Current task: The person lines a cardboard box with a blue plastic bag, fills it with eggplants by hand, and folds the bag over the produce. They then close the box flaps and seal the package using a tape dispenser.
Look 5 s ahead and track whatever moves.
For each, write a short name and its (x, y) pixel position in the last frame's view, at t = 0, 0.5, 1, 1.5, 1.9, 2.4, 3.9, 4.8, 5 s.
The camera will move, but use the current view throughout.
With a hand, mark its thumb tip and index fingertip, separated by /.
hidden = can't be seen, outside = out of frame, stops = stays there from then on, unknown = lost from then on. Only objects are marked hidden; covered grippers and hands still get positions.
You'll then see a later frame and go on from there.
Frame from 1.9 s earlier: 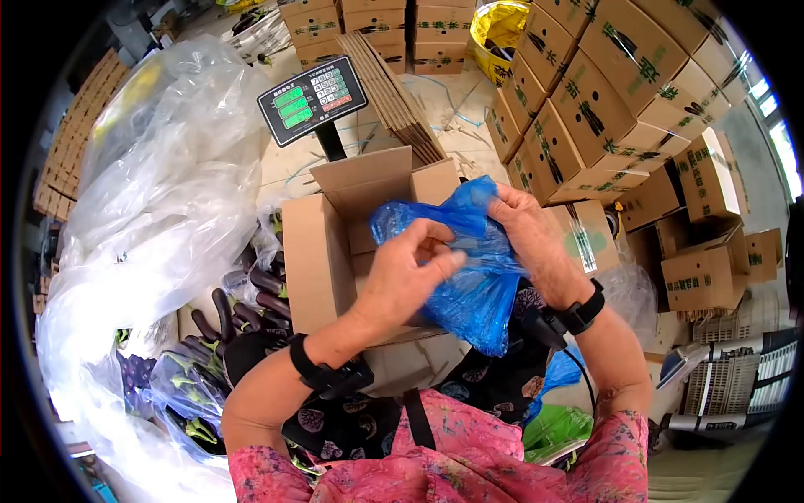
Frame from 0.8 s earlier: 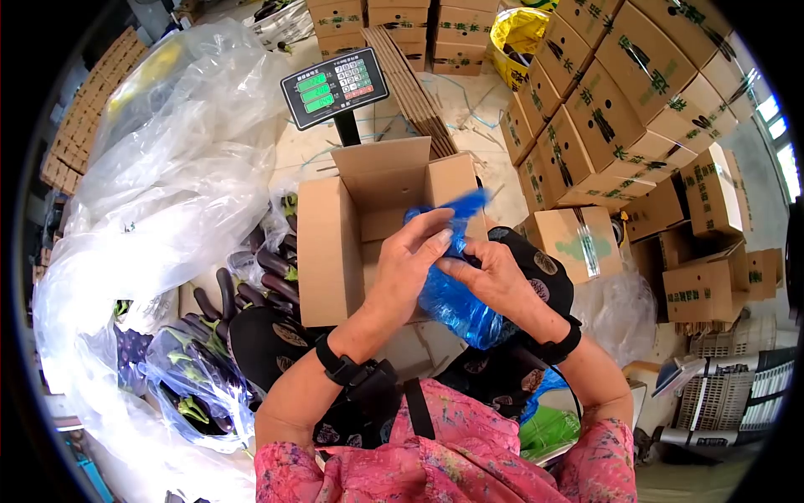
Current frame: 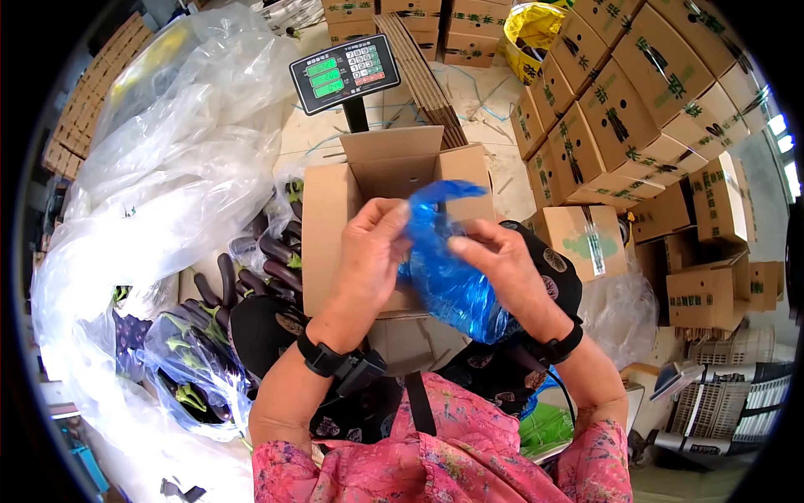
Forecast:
blue plastic bag: (452, 267) (454, 260) (422, 248) (389, 221) (409, 222) (402, 195) (387, 183) (382, 220) (380, 224)
left hand: (403, 207)/(406, 208) (408, 222)/(407, 222) (297, 205)/(305, 200) (243, 188)/(243, 194) (268, 174)/(267, 182) (272, 130)/(273, 134) (306, 226)/(305, 209) (350, 261)/(367, 213) (337, 277)/(349, 258)
right hand: (453, 243)/(444, 236) (469, 215)/(459, 223) (544, 173)/(532, 170) (584, 177)/(578, 175) (577, 154)/(567, 148) (549, 132)/(541, 134) (477, 227)/(476, 212) (404, 279)/(394, 268) (431, 286)/(410, 258)

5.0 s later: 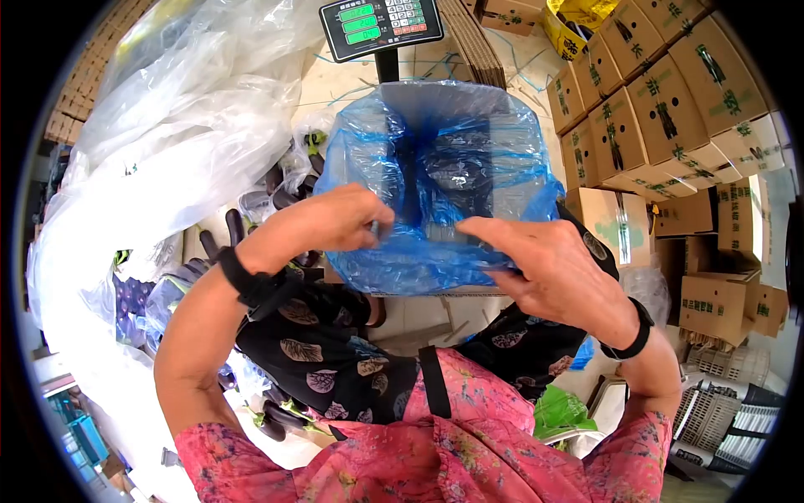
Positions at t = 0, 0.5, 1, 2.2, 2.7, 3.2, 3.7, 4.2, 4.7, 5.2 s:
blue plastic bag: (433, 189) (434, 226) (444, 203) (441, 212) (442, 206) (438, 198) (435, 198) (461, 194) (431, 180) (431, 180)
left hand: (372, 244)/(386, 223) (345, 359)/(349, 355) (366, 372)/(380, 342) (348, 212)/(366, 175) (399, 192)/(414, 191) (376, 179)/(389, 178) (371, 195)/(388, 181) (235, 234)/(239, 217) (323, 380)/(325, 376) (304, 419)/(295, 416)
right hand: (494, 269)/(477, 235) (522, 335)/(519, 330) (568, 299)/(567, 290) (439, 234)/(441, 237) (451, 219)/(451, 216) (429, 201)/(426, 198) (454, 192)/(454, 191) (447, 218)/(442, 215) (517, 158)/(536, 116) (501, 172)/(524, 141)

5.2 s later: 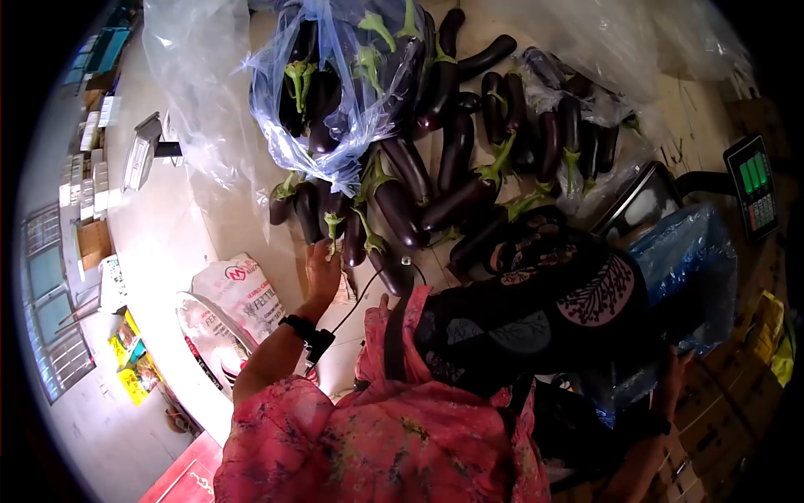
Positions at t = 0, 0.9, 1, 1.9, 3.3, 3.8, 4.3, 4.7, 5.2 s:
purple eggplant: (400, 211) (392, 235) (383, 238) (609, 164) hidden hidden hidden hidden hidden
purple eggplant: (460, 202) (460, 202) (460, 202) (460, 202) (460, 202) (471, 201) (549, 182) (699, 280) (730, 300)
left hand: (335, 254)/(330, 241) (375, 214)/(398, 222) (366, 214)/(405, 223) (644, 233)/(661, 151) (432, 193)/(430, 187) (470, 196)/(476, 194) (529, 137)/(565, 170) (736, 183)/(706, 253) (743, 255)/(710, 236)
right hand: (674, 346)/(691, 346) (671, 354)/(679, 351) (674, 353)/(683, 351) (701, 378)/(690, 346) (630, 280)/(634, 268) (632, 288)/(629, 278) (684, 294)/(690, 281) (702, 307)/(746, 265) (738, 335)/(708, 288)

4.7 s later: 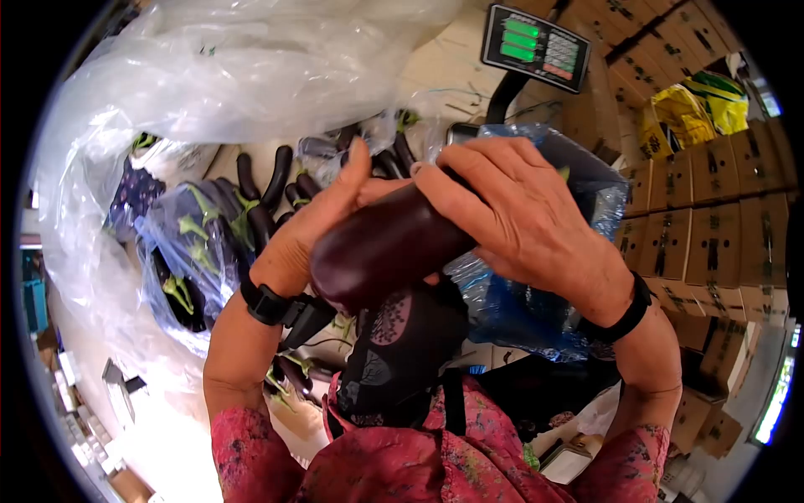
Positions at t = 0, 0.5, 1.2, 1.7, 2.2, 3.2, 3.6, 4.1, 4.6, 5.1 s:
purple eggplant: (396, 239) (503, 189) (522, 151) (598, 161) (681, 176) hidden hidden hidden hidden hidden
purple eggplant: (369, 308) (369, 308) (369, 308) (369, 308) (369, 308) (369, 308) (369, 308) (369, 308) (357, 313) (331, 257)
left hand: (354, 136)/(435, 189) (408, 172)/(445, 166) (522, 181)/(516, 131) (601, 182)/(598, 130) (512, 141)/(502, 130) (324, 304)/(324, 299) (321, 367)/(318, 367) (357, 333)/(343, 318) (341, 332)/(345, 322) (280, 276)/(319, 273)
right hand: (469, 231)/(422, 172) (550, 200)/(486, 201) (496, 253)/(552, 145) (571, 251)/(617, 179) (683, 217)/(673, 197) (594, 260)/(588, 256) (629, 246)/(624, 244) (583, 235)/(581, 221) (552, 249)/(553, 233) (533, 251)/(525, 206)

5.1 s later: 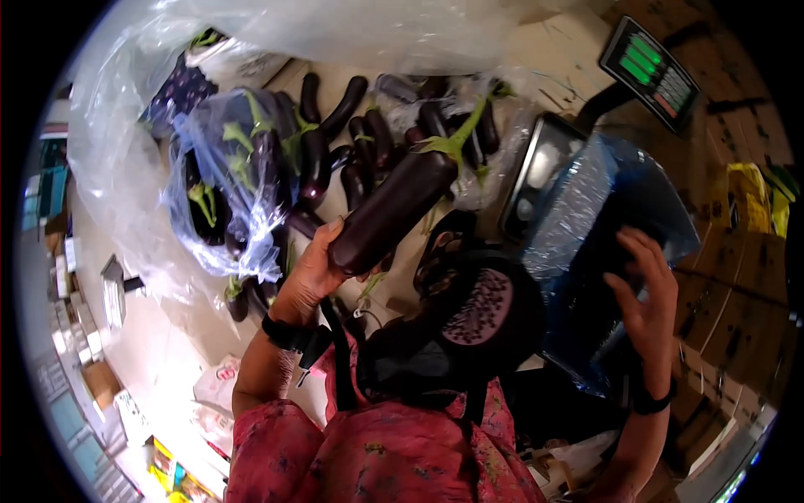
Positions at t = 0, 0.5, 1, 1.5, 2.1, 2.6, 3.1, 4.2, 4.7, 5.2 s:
purple eggplant: (393, 210) (663, 208) (686, 292) (645, 278) hidden hidden hidden hidden hidden hidden
purple eggplant: hidden hidden hidden hidden (274, 286) (275, 281) (321, 275) (324, 232) (321, 240) (439, 106)
left hand: (332, 215)/(374, 223) (610, 122)/(612, 187) (470, 154)/(467, 156) (412, 222)/(408, 220) (336, 411)/(335, 408) (288, 287)/(264, 288) (310, 312)/(322, 300) (267, 293)/(314, 267) (296, 286)/(285, 255) (373, 313)/(373, 150)
right hand: (611, 281)/(623, 234) (654, 292)/(687, 218) (681, 307)/(679, 294) (635, 282)/(645, 290) (659, 292)/(656, 287) (670, 256)/(670, 242) (656, 276)/(656, 247) (578, 305)/(577, 274) (562, 327)/(560, 295) (577, 376)/(623, 239)

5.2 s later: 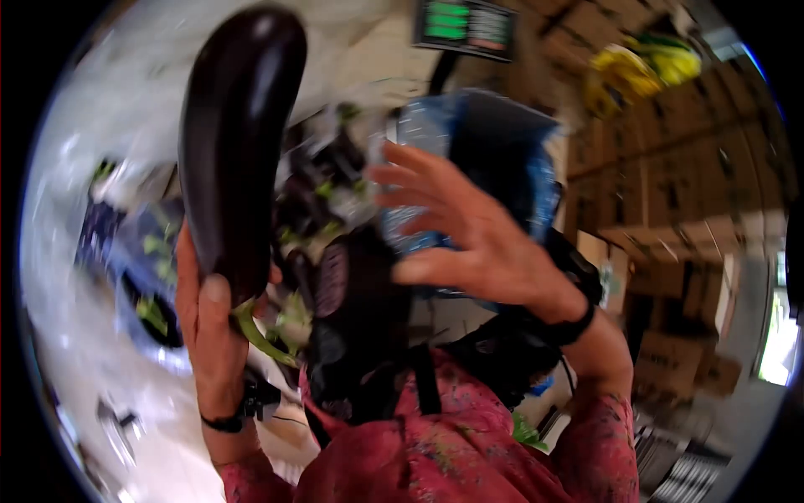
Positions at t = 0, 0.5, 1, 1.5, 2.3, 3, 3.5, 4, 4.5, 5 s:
purple eggplant: (239, 151) (621, 181) (563, 191) (555, 189) hidden hidden hidden (562, 184) (562, 184) hidden
purple eggplant: (240, 372) (240, 372) (240, 372) (240, 372) (240, 372) (257, 375) (225, 345) (454, 199) (487, 180) hidden
left hand: (210, 269)/(209, 196) (438, 175)/(440, 149) (286, 264)/(280, 264) (302, 313)/(292, 313) (272, 390)/(262, 398) (256, 384)/(268, 377) (192, 376)/(242, 354) (468, 101)/(450, 153) (293, 221)/(302, 210) (277, 390)/(278, 390)
right hand: (395, 268)/(392, 154) (616, 200)/(616, 184) (552, 202)/(569, 199) (543, 207)/(560, 200) (569, 197)/(567, 191) (527, 183)/(530, 170) (515, 171)/(500, 151) (501, 250)/(504, 159) (477, 196)/(491, 200) (489, 208)/(489, 209)

